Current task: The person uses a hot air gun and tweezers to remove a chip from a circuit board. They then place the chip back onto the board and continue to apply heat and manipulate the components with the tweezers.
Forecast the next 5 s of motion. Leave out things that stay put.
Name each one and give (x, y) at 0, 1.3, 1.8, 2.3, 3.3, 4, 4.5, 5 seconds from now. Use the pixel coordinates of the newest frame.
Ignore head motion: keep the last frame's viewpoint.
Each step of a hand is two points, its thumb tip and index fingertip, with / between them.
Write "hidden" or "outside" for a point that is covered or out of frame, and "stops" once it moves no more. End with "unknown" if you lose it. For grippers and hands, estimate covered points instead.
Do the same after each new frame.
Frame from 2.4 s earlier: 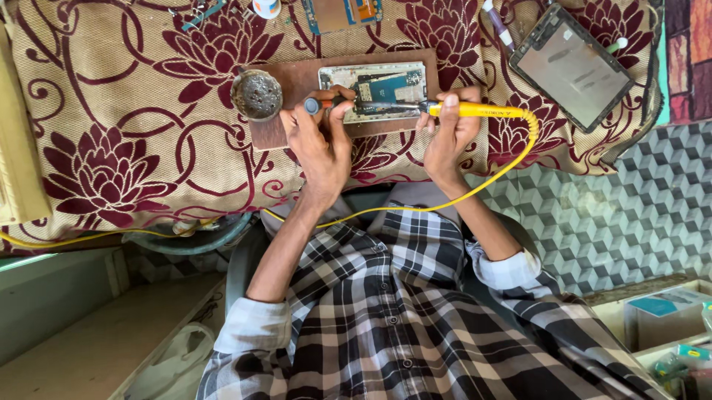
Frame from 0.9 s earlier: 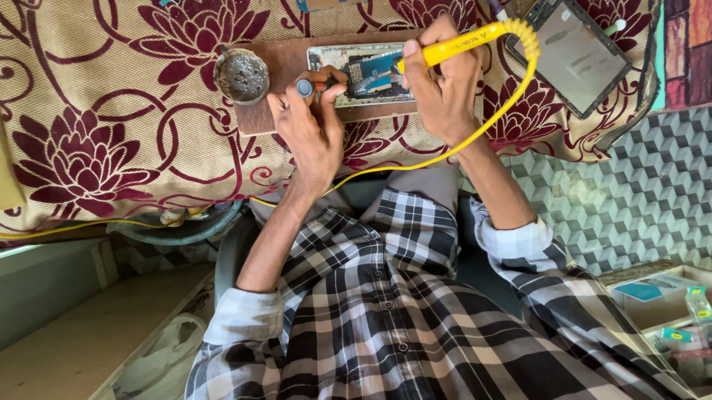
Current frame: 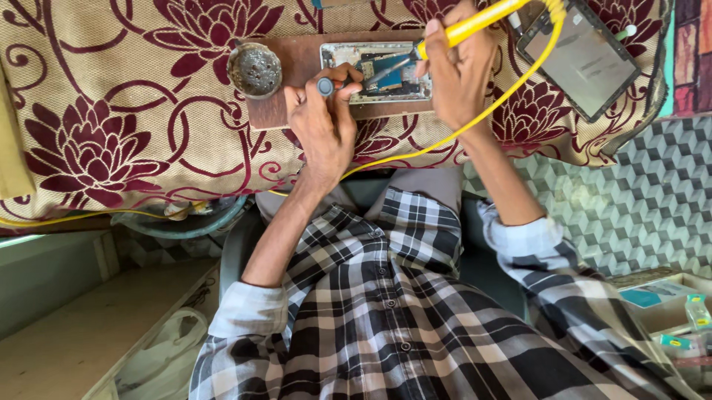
yellow soldering iron: (447, 38) (492, 71) (518, 63) (528, 63) (539, 71) (534, 79) (505, 88) (509, 94)
small screwdriver with grey cap: (332, 86) (326, 78) (320, 88) (360, 71) (403, 54) (336, 22) (322, 69) (325, 74)
blue phone circuit board: (388, 70) (383, 64) (386, 63) (400, 66) (414, 68) (390, 82) stops
opened white phone chassis: (376, 72) (376, 72) (376, 72) (390, 81) (397, 86) (388, 87) stops
left hand: (343, 83)/(336, 81) (334, 83)/(337, 79) (314, 106)/(306, 69) (384, 87)/(359, 83) (393, 101)/(381, 90) (350, 36)/(360, 48) (332, 82)/(346, 59) (331, 87)/(344, 68)
right hand: (431, 20)/(433, 42) (514, 53)/(494, 70) (541, 53)/(515, 74) (554, 56)/(529, 68) (563, 62)/(534, 78) (559, 74)/(532, 73) (516, 78)/(501, 80) (525, 85)/(514, 85)

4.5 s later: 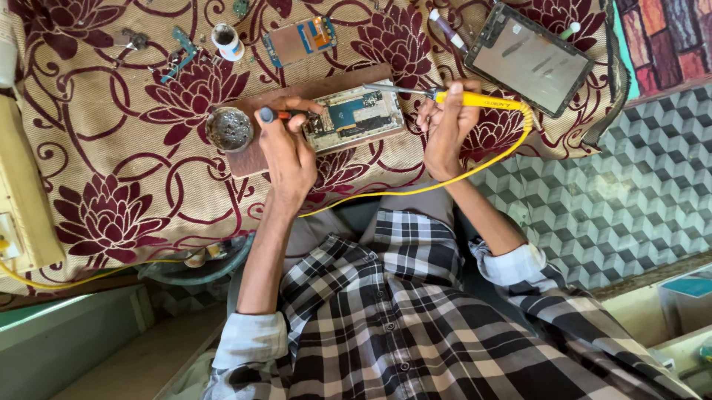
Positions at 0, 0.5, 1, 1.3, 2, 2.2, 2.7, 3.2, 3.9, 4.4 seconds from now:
yellow soldering iron: (452, 99) (458, 103) (450, 102) (456, 101) (453, 101) (447, 91) (448, 78) (444, 59) (451, 71) (445, 68)
small screwdriver with grey cap: (277, 114) (282, 118) (299, 112) (312, 122) (311, 125) (311, 122) (311, 122) (317, 126) (320, 127) (321, 130)
left hand: (290, 123)/(293, 102) (291, 127)/(295, 110) (305, 117)/(312, 107) (320, 120)/(324, 115) (312, 135)/(324, 104) (312, 131)/(320, 106) (314, 133)/(322, 110) (315, 134)/(324, 121) stops
right hand: (459, 88)/(448, 92) (470, 92)/(463, 94) (454, 90)/(450, 100) (463, 89)/(455, 96) (452, 84)/(454, 97) (441, 73)/(447, 89) (449, 60)/(453, 78) (433, 46)/(442, 60) (450, 53)/(452, 74) (443, 50)/(448, 73)

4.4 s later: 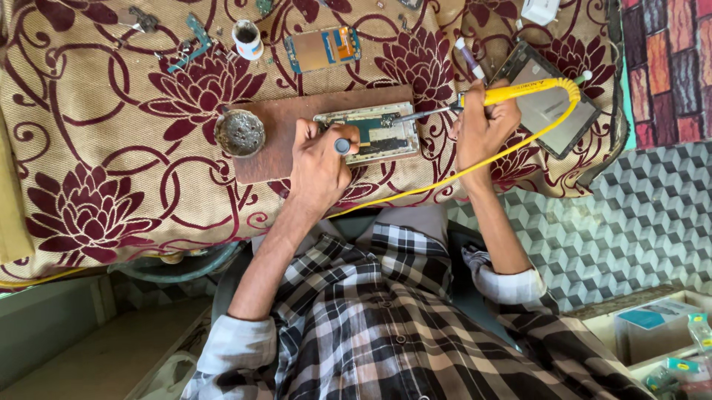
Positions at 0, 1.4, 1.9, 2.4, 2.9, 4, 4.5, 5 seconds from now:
yellow soldering iron: (474, 99) (458, 93) (464, 70) (471, 93) (466, 127) (438, 142) (427, 146) (424, 140)
small screwdriver with grey cap: (344, 146) (349, 144) (354, 146) (347, 142) (309, 152) (312, 135) stops
left hand: (337, 149)/(353, 141) (338, 152)/(351, 142) (341, 152)/(353, 143) (336, 148)/(350, 142) (317, 133)/(324, 132) stops
right hand: (475, 81)/(477, 104) (445, 77)/(453, 99) (455, 57)/(460, 76) (472, 80)/(473, 90) (483, 129)/(467, 118) (442, 139)/(446, 133) (432, 139)/(425, 138) (431, 132)/(424, 134)

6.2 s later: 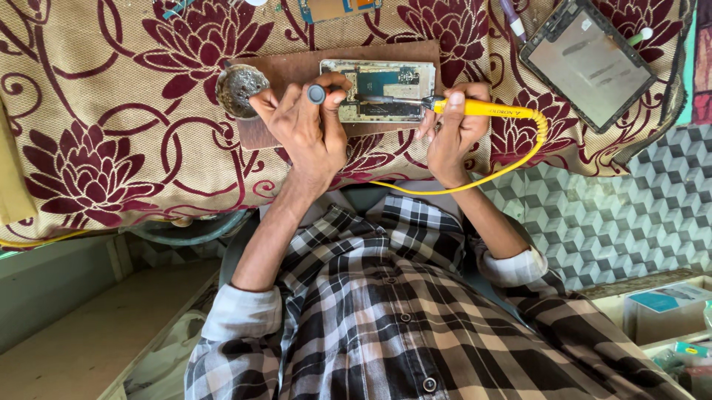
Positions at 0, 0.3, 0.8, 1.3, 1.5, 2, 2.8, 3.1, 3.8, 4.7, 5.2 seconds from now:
yellow soldering iron: (449, 107) (453, 105) (448, 101) (447, 98) (449, 100) (448, 100) (501, 87) (502, 86) (496, 75) (505, 23) (501, 12)
right hand: (459, 97)/(450, 99) (464, 95)/(451, 97) (458, 93)/(444, 92) (455, 89)/(443, 90) (456, 89)/(444, 91) (456, 89)/(446, 89) (523, 76)/(504, 79) (528, 74)/(508, 77) (500, 50)/(495, 65) (508, 3)/(506, 25) outside/(500, 16)

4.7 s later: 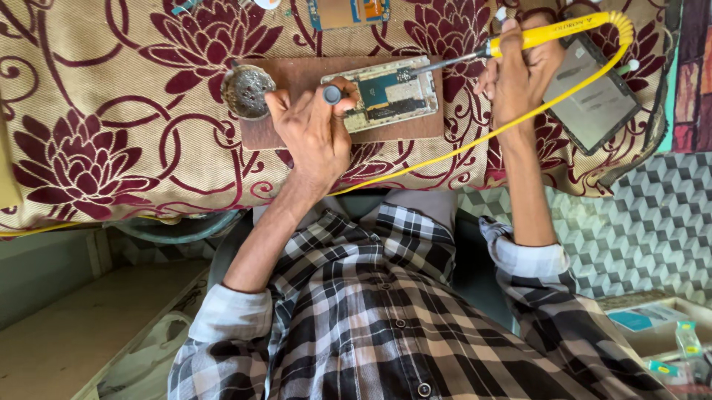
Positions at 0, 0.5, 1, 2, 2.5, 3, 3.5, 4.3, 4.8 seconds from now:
yellow soldering iron: (507, 43) (504, 33) (491, 22) (512, 41) (507, 62) (510, 50) (491, 42) (478, 93) (466, 114)
small screwdriver with grey cap: (335, 93) (338, 94) (339, 90) (344, 85) (345, 90) (347, 88) (350, 91) (330, 82) (327, 81)
left hand: (334, 95)/(351, 94) (327, 101)/(349, 99) (330, 95)/(348, 96) (331, 93)/(340, 98) (335, 91)/(344, 97) (334, 92)/(345, 96) (337, 95)/(347, 93) (333, 87)/(341, 79) (332, 86)/(340, 69)
right hand: (511, 25)/(508, 46) (503, 14)/(503, 36) (489, 1)/(480, 27) (522, 19)/(512, 28) (518, 40)/(509, 63) (518, 31)/(511, 53) (494, 25)/(490, 43) (506, 79)/(487, 94) (481, 109)/(474, 102)

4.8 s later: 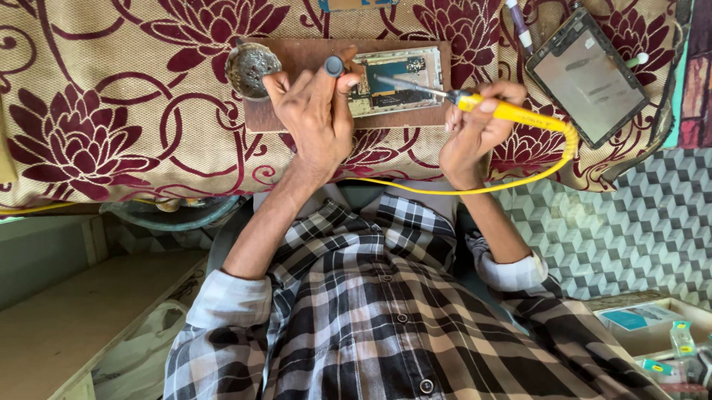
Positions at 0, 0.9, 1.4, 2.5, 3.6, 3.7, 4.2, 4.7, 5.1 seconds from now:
yellow soldering iron: (474, 104) (455, 78) (451, 55) (455, 59) (505, 109) (498, 106) (491, 101) (495, 93) (496, 92)
small screwdriver with grey cap: (337, 67) (339, 65) (341, 63) (339, 64) (343, 77) (338, 73) (343, 79) stops
left hand: (342, 72)/(350, 55) (349, 71)/(352, 52) (351, 72)/(350, 55) (343, 74)/(351, 59) (337, 96)/(348, 83) (334, 99)/(351, 73) (335, 103)/(353, 71) (331, 95)/(349, 80) (332, 91)/(345, 83)
right hand: (489, 99)/(482, 92) (471, 61)/(462, 70) (450, 29)/(448, 46) (444, 44)/(455, 56) (513, 101)/(505, 98) (506, 95)/(497, 99) (499, 86)/(491, 96) (503, 77)/(496, 87) (503, 83)/(496, 88)

